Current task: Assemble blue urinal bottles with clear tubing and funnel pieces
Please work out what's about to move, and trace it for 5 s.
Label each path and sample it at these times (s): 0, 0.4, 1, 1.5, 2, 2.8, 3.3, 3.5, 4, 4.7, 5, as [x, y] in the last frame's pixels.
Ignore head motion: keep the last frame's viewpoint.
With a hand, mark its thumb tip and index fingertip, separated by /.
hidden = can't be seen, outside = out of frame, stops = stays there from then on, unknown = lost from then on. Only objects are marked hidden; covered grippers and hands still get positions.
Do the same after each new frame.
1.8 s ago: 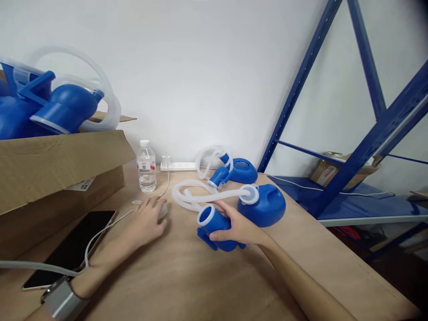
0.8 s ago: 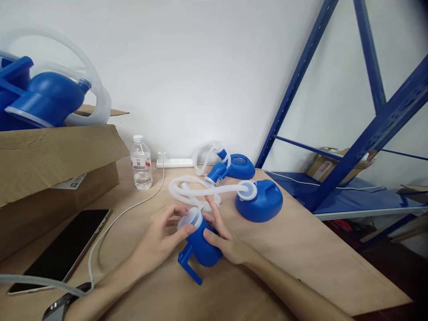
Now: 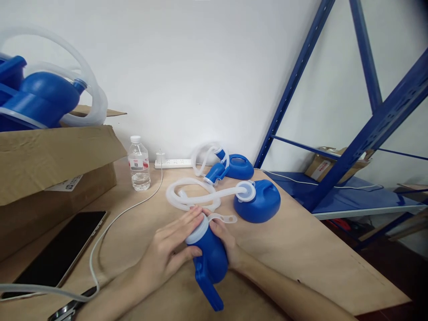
blue funnel piece with handle: [210, 253] [195, 232] [194, 250] [190, 257] [190, 255] [190, 257] [189, 257] [190, 260] [197, 261] [192, 263] [194, 265]
translucent lid with strap: [197, 230] [176, 214] [179, 229] [174, 231] [173, 228] [174, 238] [179, 234] [180, 237] [180, 238] [180, 239] [183, 240]
left hand: [200, 250]/[206, 216] [187, 220]/[185, 199] [183, 245]/[195, 217] [194, 226]/[203, 223] [192, 228]/[191, 230] [192, 228]/[196, 236] [193, 227]/[197, 229] [190, 229]/[196, 236] [189, 240]/[191, 248] [192, 235]/[193, 243] [192, 234]/[194, 244]
right hand: [211, 220]/[194, 208] [210, 213]/[193, 198] [200, 256]/[190, 215] [194, 257]/[177, 224] [204, 234]/[181, 223] [194, 238]/[178, 237] [192, 240]/[184, 237] [191, 245]/[186, 243] [195, 248]/[189, 250] [195, 251]/[188, 248] [197, 251]/[195, 254]

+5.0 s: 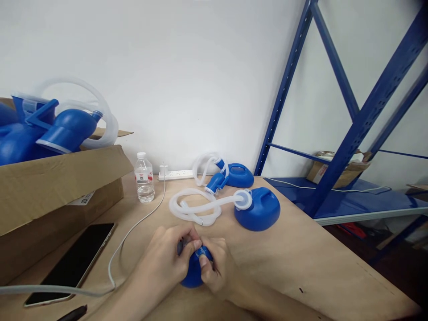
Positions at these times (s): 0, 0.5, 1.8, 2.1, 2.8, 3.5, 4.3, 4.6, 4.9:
blue funnel piece with handle: [194, 269] [188, 269] [179, 226] [172, 217] [172, 220] [176, 233] [169, 219] stops
translucent lid with strap: [184, 246] [175, 244] hidden hidden hidden hidden hidden hidden hidden
clear corrugated tube: [194, 208] [194, 208] [200, 201] [203, 198] [201, 203] [202, 210] [205, 204] stops
left hand: [192, 240]/[194, 250] [193, 249]/[196, 232] [178, 233]/[181, 203] [170, 225]/[172, 204] [170, 228]/[174, 208] [172, 243]/[178, 225] [167, 228]/[172, 210] stops
right hand: [196, 256]/[196, 260] [190, 248]/[183, 233] [205, 227]/[203, 223] [216, 220]/[205, 218] [214, 221]/[205, 219] [199, 241]/[205, 238] [212, 225]/[205, 213] [218, 219]/[211, 213] [220, 221]/[217, 213]

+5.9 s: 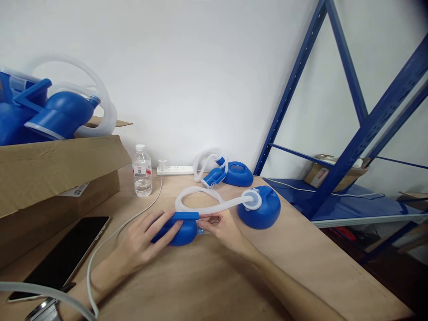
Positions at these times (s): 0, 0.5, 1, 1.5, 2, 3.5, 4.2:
blue funnel piece with handle: [177, 229] [182, 235] [179, 230] [171, 216] [163, 208] [166, 208] [169, 210]
clear corrugated tube: [200, 204] [202, 208] [202, 206] [202, 200] [199, 204] [206, 204] [207, 217]
blue urinal bottle: [259, 208] [259, 208] [259, 208] [259, 208] [257, 208] [278, 227] [276, 276]
left hand: [165, 233]/[179, 223] [164, 237]/[183, 235] [163, 231]/[180, 226] [166, 222]/[171, 208] [155, 214]/[161, 204] [170, 217]/[162, 198] [163, 216]/[163, 210]
right hand: [195, 223]/[194, 219] [198, 227]/[194, 218] [200, 229]/[194, 220] [202, 235]/[195, 220] [258, 213]/[254, 192] [262, 221]/[270, 200] [252, 278]/[231, 235]

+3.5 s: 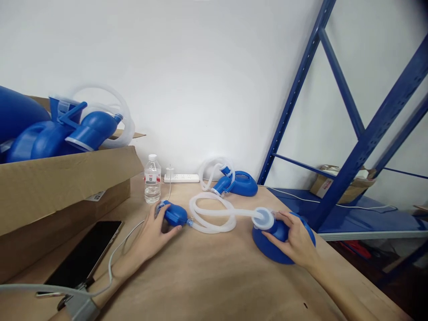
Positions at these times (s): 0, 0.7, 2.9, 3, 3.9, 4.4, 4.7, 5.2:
blue funnel piece with handle: [175, 215] [177, 217] [248, 196] [266, 182] hidden hidden hidden hidden
clear corrugated tube: [213, 212] [214, 224] [278, 159] [282, 158] [260, 171] [262, 176] stops
blue urinal bottle: [283, 237] [282, 285] [292, 217] [291, 207] [274, 209] stops
blue urinal bottle: [241, 183] [241, 183] [241, 183] [241, 183] [241, 183] [239, 185] [231, 192] [229, 222]
clear corrugated tube: [215, 170] [215, 170] [215, 170] [215, 170] [215, 170] [212, 171] [206, 170] [182, 186]
blue funnel piece with handle: [223, 185] [223, 185] [223, 185] [223, 185] [223, 185] [218, 184] [205, 187] [186, 224]
left hand: [178, 224]/[171, 205] [172, 222]/[172, 216] [178, 227]/[177, 207] [180, 230]/[180, 209] [181, 238]/[187, 221] [180, 240]/[188, 221] [179, 238]/[182, 213] [187, 235]/[176, 203]
right hand: [267, 230]/[274, 210] [258, 285]/[237, 243] [285, 190]/[286, 186] [290, 174]/[292, 174] [258, 177]/[272, 166] [226, 172]/[233, 167] [221, 173]/[228, 163] [213, 202]/[216, 181]

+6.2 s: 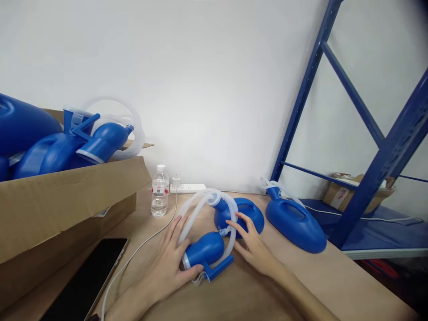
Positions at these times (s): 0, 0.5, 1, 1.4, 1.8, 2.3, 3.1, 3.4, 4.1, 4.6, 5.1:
clear corrugated tube: [205, 205] [206, 205] [202, 208] [206, 204] [203, 202] [200, 200] [200, 199] [196, 197] [193, 201] [199, 201] [211, 201]
blue funnel piece with handle: [205, 251] [208, 257] [214, 256] [210, 256] [210, 252] [206, 255] [207, 255] [203, 249] [205, 251] [199, 243] [202, 238]
translucent lid with strap: [185, 261] [186, 266] [185, 265] [185, 265] [190, 265] [188, 268] [186, 272] [184, 265] [185, 265] [175, 247] [178, 244]
white plastic ring: [187, 260] [188, 265] [187, 264] [187, 264] [192, 263] [191, 265] [190, 270] [187, 263] [188, 263] [177, 246] [179, 243]
left hand: [198, 263]/[193, 247] [191, 259]/[194, 248] [199, 288]/[216, 265] [204, 262]/[202, 238] [204, 263]/[206, 239] [205, 263]/[205, 242] [203, 265]/[203, 245] [199, 259]/[198, 240] [203, 257]/[200, 242] [194, 236]/[190, 236] [192, 230]/[189, 234]
right hand: [234, 239]/[226, 222] [230, 242]/[218, 229] [227, 233]/[220, 238] [231, 233]/[223, 236] [228, 228]/[221, 232] [224, 235]/[217, 228] [220, 229]/[211, 231] [203, 219]/[208, 225] [204, 210]/[206, 211] [213, 213]/[212, 215] [222, 247]/[215, 219]

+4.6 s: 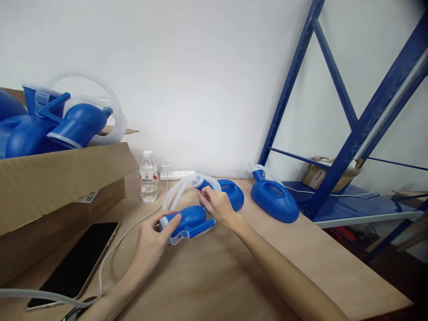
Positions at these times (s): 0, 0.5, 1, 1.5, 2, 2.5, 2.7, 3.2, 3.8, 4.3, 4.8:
clear corrugated tube: [187, 184] [199, 183] [199, 183] [199, 183] [199, 183] [199, 183] [199, 183] [199, 183] [199, 183] [196, 185] [193, 184]
blue funnel piece with handle: [187, 219] [190, 215] [195, 222] [195, 217] [205, 206] [198, 219] [199, 220] [202, 221] [197, 214] [189, 216] [192, 223]
translucent lid with strap: [164, 224] [169, 221] [182, 232] [178, 228] [201, 293] [190, 235] [193, 237] stops
white plastic ring: [165, 223] [167, 220] [181, 232] [184, 217] [194, 207] [186, 221] [187, 223] [184, 233] [172, 249] [160, 264] hidden
left hand: [181, 213]/[179, 215] [179, 209]/[178, 213] [195, 237]/[192, 213] [184, 227]/[180, 209] [200, 292]/[199, 286] [192, 231]/[191, 232] [192, 233]/[191, 235] [187, 240]/[179, 249] [189, 233]/[186, 213] [184, 225]/[174, 209] [187, 233]/[179, 217]
right hand: [201, 194]/[201, 196] [208, 221]/[201, 197] [192, 231]/[192, 206] [197, 226]/[198, 202] [208, 215]/[204, 193] [203, 225]/[199, 203] [204, 226]/[199, 204] [207, 224]/[202, 204] [199, 232]/[204, 207] [212, 216]/[209, 201] [210, 211]/[201, 202]

